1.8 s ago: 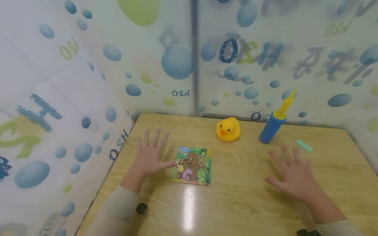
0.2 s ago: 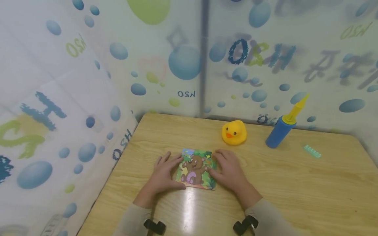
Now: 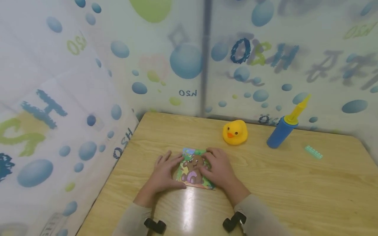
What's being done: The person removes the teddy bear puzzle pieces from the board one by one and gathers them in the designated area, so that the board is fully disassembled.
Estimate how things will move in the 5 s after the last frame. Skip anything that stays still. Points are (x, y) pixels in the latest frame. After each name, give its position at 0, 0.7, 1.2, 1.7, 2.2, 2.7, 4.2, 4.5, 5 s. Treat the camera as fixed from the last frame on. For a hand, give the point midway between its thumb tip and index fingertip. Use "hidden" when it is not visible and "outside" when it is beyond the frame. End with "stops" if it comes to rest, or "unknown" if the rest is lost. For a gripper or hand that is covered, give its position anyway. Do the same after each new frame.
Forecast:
blue sky and green foliage corner puzzle piece: (188, 155) (188, 155) (187, 154) (188, 154) (188, 154) (188, 155) (232, 160) stops
right hand: (197, 162) (187, 157) (186, 158) (185, 157) (187, 155) (187, 156) (232, 160) stops

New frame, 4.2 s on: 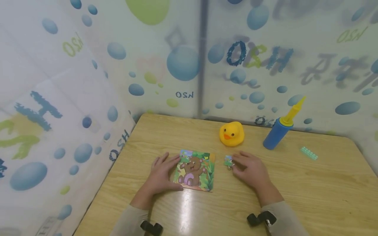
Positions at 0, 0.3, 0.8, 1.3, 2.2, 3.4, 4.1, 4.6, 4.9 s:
right hand: (229, 161) (230, 162) (227, 161) (206, 161) (193, 161) (191, 161) (189, 164) (192, 158) (192, 160)

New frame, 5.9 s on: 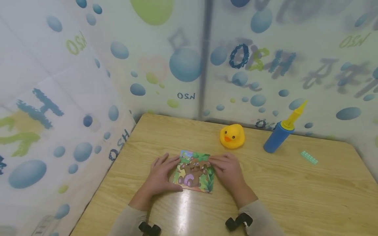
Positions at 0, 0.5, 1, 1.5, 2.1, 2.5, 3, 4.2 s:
bear forehead and leaves puzzle piece: (202, 160) (231, 164) (249, 165) (250, 166) (249, 164) (252, 166) stops
right hand: (206, 162) (234, 163) (253, 167) (254, 167) (246, 166) (218, 165) (206, 160) (204, 163)

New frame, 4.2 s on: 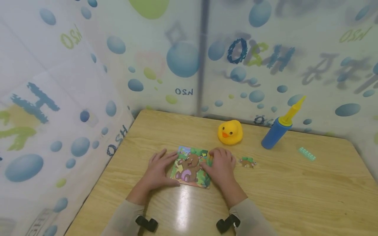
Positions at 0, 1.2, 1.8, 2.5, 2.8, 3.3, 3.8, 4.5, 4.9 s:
green and orange corner puzzle piece: (207, 157) (206, 157) (219, 157) (257, 165) (268, 166) stops
right hand: (202, 159) (204, 158) (218, 157) (256, 165) (267, 168) (269, 167) (270, 166) (233, 165) (206, 167)

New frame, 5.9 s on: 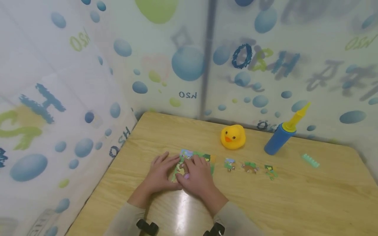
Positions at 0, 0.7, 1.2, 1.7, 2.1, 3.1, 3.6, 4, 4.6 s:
yellow and green puzzle piece with bear paw: (181, 168) (181, 168) (183, 168) (184, 168) (184, 168) (203, 176) (225, 181) stops
right hand: (177, 170) (177, 170) (178, 170) (177, 169) (179, 167) (197, 178) (218, 185) (220, 185) (223, 185)

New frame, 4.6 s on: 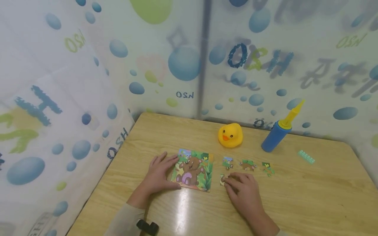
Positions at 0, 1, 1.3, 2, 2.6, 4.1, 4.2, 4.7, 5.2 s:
brown bear torso puzzle piece: (194, 169) (194, 169) (194, 169) (193, 169) (192, 167) (192, 169) (193, 169) (201, 169) (230, 176)
right hand: (221, 183) (198, 174) (186, 169) (184, 167) (184, 169) (187, 168) (188, 168) (200, 172) (227, 180)

